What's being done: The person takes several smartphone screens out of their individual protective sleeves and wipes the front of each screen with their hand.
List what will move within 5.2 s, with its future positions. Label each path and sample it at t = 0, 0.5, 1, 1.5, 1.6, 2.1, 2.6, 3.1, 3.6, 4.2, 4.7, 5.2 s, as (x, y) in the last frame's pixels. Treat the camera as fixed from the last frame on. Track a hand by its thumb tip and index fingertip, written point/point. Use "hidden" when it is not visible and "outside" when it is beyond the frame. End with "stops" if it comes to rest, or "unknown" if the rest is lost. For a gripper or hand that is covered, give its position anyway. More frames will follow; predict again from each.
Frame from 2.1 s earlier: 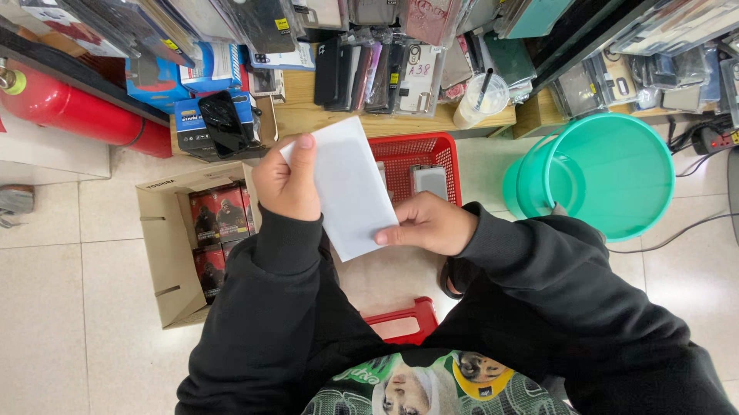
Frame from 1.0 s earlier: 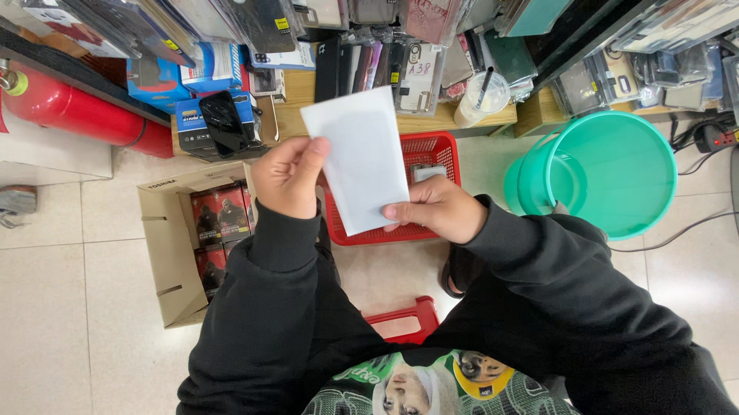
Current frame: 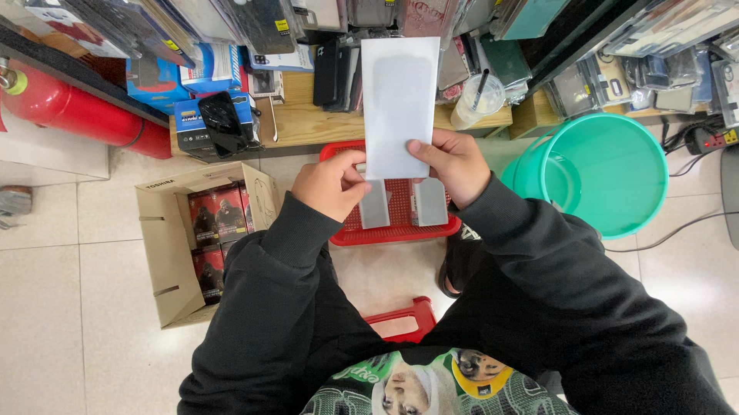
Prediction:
white sleeve with a screen inside: (398, 108) (369, 156) (370, 196) (370, 190) (370, 187) (371, 186) (374, 202) stops
white protective sleeve: (431, 201) (431, 201) (431, 201) (431, 201) (431, 201) (431, 201) (430, 189) (429, 191) (427, 193) (432, 192) (378, 133) (377, 119)
left hand: (367, 184)/(368, 160) (375, 204)/(379, 189) (340, 223)/(356, 190) (314, 128)/(311, 141) (318, 128)/(319, 138) (324, 124)/(325, 135) (329, 152)/(322, 177) (375, 157)/(377, 192) (388, 159)/(386, 196) (388, 156)/(386, 193) (340, 160)/(337, 152) (315, 166)/(315, 144)
right hand: (409, 145)/(405, 148) (391, 177)/(387, 170) (388, 220)/(388, 215) (379, 219)/(385, 215) (383, 217)/(385, 218) (387, 199)/(389, 213) (426, 201)/(436, 201) (419, 216)/(443, 196) (416, 217)/(444, 204) (418, 216)/(448, 201) (370, 145)/(378, 148) (374, 178)/(371, 179)

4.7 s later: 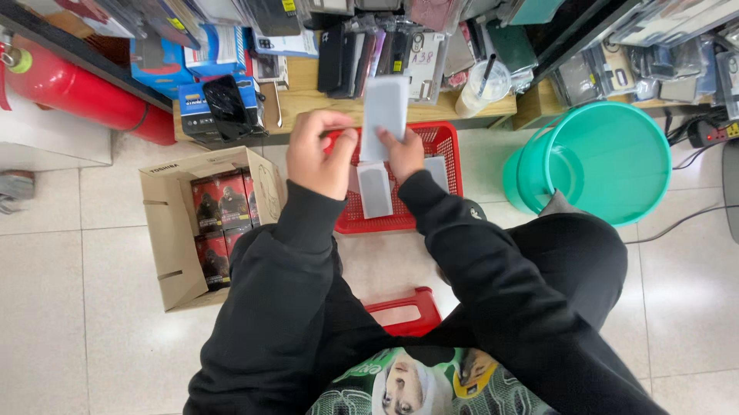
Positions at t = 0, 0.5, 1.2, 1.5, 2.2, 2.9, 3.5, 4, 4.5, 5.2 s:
white protective sleeve: (385, 118) (386, 105) (411, 115) (421, 133) (427, 167) (445, 225) (424, 212) (402, 182) (382, 174) (347, 160)
black glass phone screen: hidden hidden hidden hidden (414, 94) (487, 99) (424, 202) (400, 183) (387, 176) (357, 163)
left hand: (352, 132)/(348, 124) (327, 138)/(326, 117) (381, 86)/(433, 53) (402, 108)/(453, 114) (417, 137)/(442, 143) (431, 188)/(481, 193) (389, 156)/(454, 165) (366, 141)/(424, 139) (346, 133)/(410, 128) (307, 124)/(383, 128)
right hand: (377, 127)/(384, 131) (386, 147)/(383, 150) (399, 180)/(404, 196) (395, 192)/(395, 196) (471, 104)/(412, 84) (556, 21)/(498, 20) (456, 120)/(405, 129) (437, 165)/(421, 90) (412, 204)/(381, 140) (392, 285)/(343, 242)

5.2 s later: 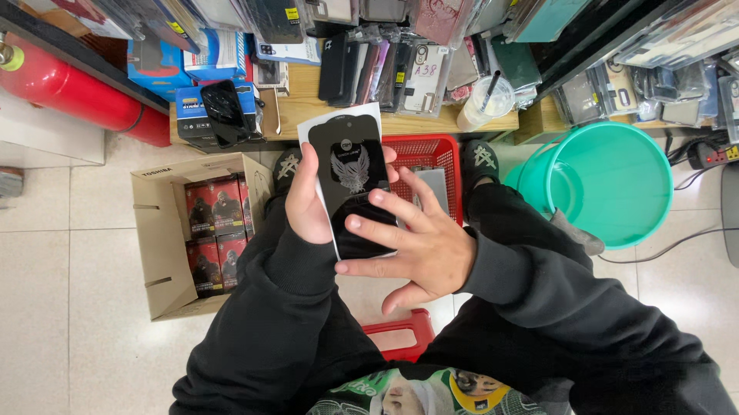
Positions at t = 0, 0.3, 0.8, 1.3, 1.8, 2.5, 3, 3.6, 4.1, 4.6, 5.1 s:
white protective sleeve: (345, 188) (351, 191) (354, 193) (385, 219) (379, 208) (397, 238) (398, 227) (391, 235) (388, 233) (393, 218) (381, 205)
black glass phone screen: (356, 187) (361, 189) (363, 192) (396, 219) (385, 204) (406, 223) (401, 213) (399, 221) (398, 220) (398, 207) (388, 185)
left hand: (305, 144)/(384, 151) (310, 148)/(394, 162) (315, 151)/(396, 164) (371, 174)/(422, 164) (350, 164)/(413, 164) (374, 187)/(436, 186) (372, 175)/(423, 169) (374, 179)/(419, 168) (373, 187)/(423, 194) (364, 160)/(423, 159) (349, 147)/(405, 133)
right hand: (389, 317)/(338, 269) (396, 317)/(345, 270) (407, 310)/(355, 263) (429, 250)/(387, 196) (429, 272)/(389, 206) (431, 252)/(395, 194) (434, 259)/(403, 186) (412, 262)/(379, 206) (434, 213)/(414, 140) (448, 194)/(429, 120) (435, 203)/(414, 125)

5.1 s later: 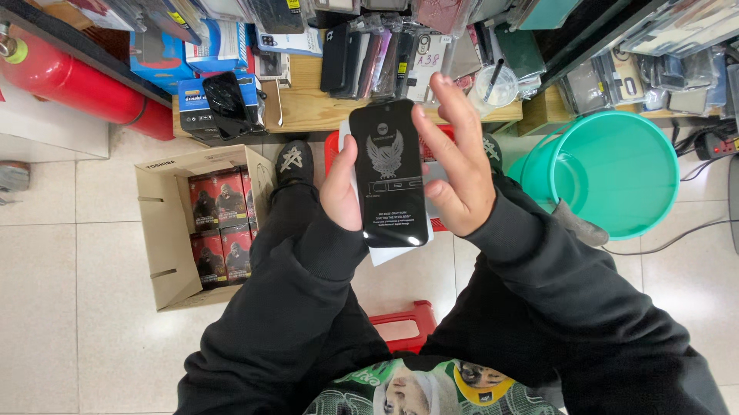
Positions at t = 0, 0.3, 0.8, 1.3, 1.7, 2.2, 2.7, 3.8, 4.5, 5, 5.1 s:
white protective sleeve: (382, 194) (358, 178) (326, 166) (334, 166) (329, 169) (335, 169) (371, 199) (403, 156) (381, 174) stops
black glass phone screen: (389, 174) (357, 160) (319, 141) (334, 151) (324, 152) (344, 155) (393, 194) (433, 171) (466, 163) (456, 163) (457, 163)
left hand: (350, 136)/(407, 122) (312, 128)/(377, 118) (265, 120)/(329, 97) (278, 123)/(305, 80) (267, 122)/(301, 81) (300, 129)/(307, 84) (382, 174)/(400, 119) (431, 171)/(402, 101) (376, 147)/(384, 101) stops
right hand: (436, 189)/(414, 112) (419, 230)/(391, 153) (407, 265)/(370, 207) (408, 265)/(372, 216) (417, 256)/(385, 202) (406, 281)/(368, 233) (421, 244)/(380, 191) (461, 141)/(441, 96) (527, 110)/(450, 86) (511, 116)/(446, 89) (509, 110)/(442, 88)

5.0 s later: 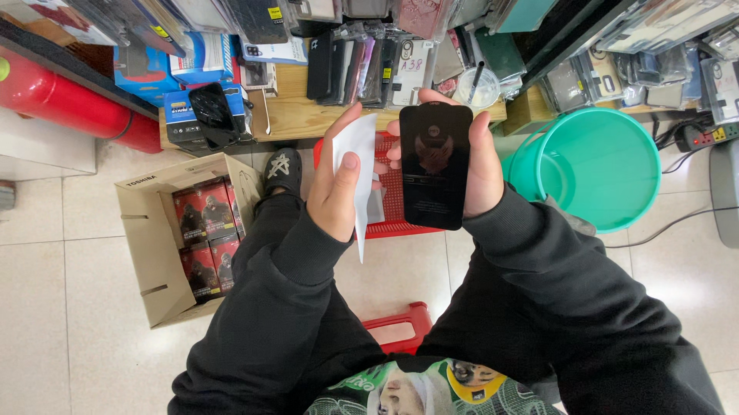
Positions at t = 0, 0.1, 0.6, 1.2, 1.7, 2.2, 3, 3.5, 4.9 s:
white protective sleeve: (359, 180) (357, 179) (355, 180) (356, 181) (360, 177) (365, 202) (338, 193) (336, 196) (340, 198)
black glass phone screen: (435, 165) (436, 164) (432, 162) (430, 165) (421, 172) (379, 164) (350, 153) (351, 160) (338, 159)
left hand: (350, 155)/(360, 110) (352, 153)/(358, 108) (354, 153)/(355, 112) (356, 154)/(359, 114) (377, 160)/(356, 110) (367, 149)/(382, 126) (309, 142)/(379, 129) (311, 154)/(381, 138) (288, 153)/(375, 148)
right hand: (483, 117)/(422, 94) (482, 112)/(419, 92) (477, 105)/(415, 92) (472, 114)/(419, 90) (450, 143)/(418, 94) (432, 131)/(414, 92) (388, 162)/(376, 148) (386, 212)/(380, 196) (394, 212)/(383, 194)

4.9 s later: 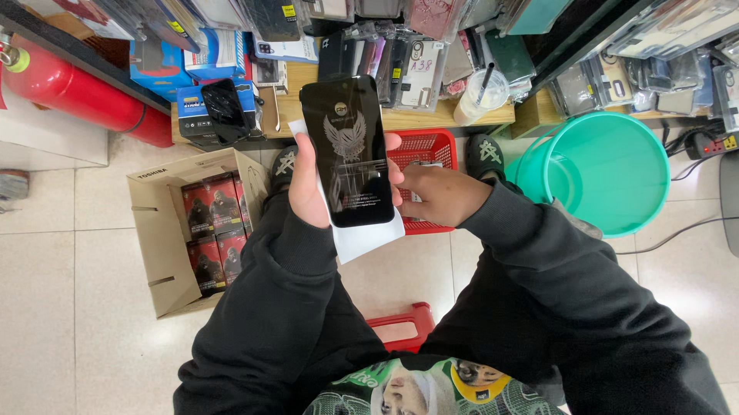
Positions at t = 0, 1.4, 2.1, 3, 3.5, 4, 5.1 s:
white protective sleeve: (350, 191) (395, 151) (393, 156) (394, 186) (397, 195) (396, 198) (377, 165)
black glass phone screen: (349, 152) (472, 131) (477, 121) (410, 139) hidden hidden hidden
left hand: (301, 145)/(386, 143) (386, 155)/(395, 148) (380, 153)/(389, 146) (407, 163)/(399, 165) (406, 165)/(398, 161) (404, 167)/(396, 164) (309, 116)/(318, 94)
right hand: (401, 209)/(391, 191) (527, 103)/(496, 68) (536, 96)/(510, 68) (399, 164)/(409, 118) (406, 166)/(406, 141) (410, 166)/(407, 149) (380, 221)/(378, 239)

